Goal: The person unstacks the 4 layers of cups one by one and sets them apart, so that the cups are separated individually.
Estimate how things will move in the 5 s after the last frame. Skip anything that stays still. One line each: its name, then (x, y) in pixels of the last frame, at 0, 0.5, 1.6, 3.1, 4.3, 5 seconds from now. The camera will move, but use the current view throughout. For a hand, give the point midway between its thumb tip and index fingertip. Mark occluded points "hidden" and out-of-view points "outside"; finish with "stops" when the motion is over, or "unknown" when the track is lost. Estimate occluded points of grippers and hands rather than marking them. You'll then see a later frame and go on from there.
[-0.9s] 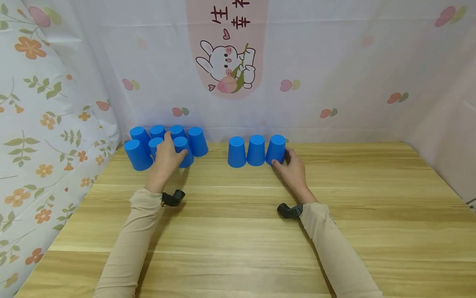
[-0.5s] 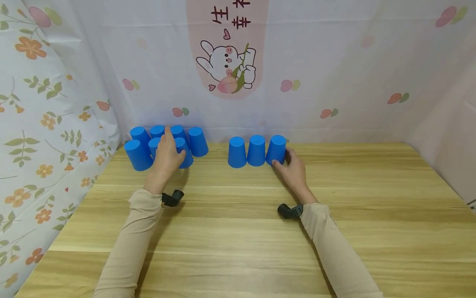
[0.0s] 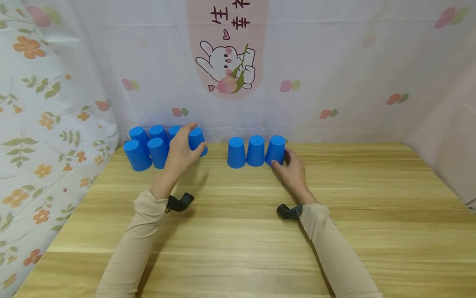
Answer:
blue plastic cup: (236, 153) (236, 153) (203, 154) stops
blue plastic cup: (255, 151) (255, 151) (255, 151) (256, 151) (252, 150) (148, 165)
left hand: (203, 134) (234, 142) (203, 146) (255, 148) (254, 146) (144, 160)

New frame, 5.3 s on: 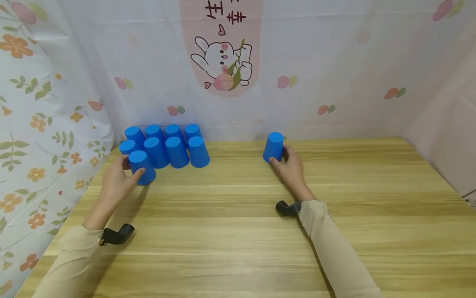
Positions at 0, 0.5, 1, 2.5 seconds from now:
blue plastic cup: (273, 147) (273, 147) (272, 148) (203, 158)
left hand: (137, 163) (136, 162) (224, 155) (206, 152)
right hand: (279, 152) (279, 152) (278, 151) (264, 158)

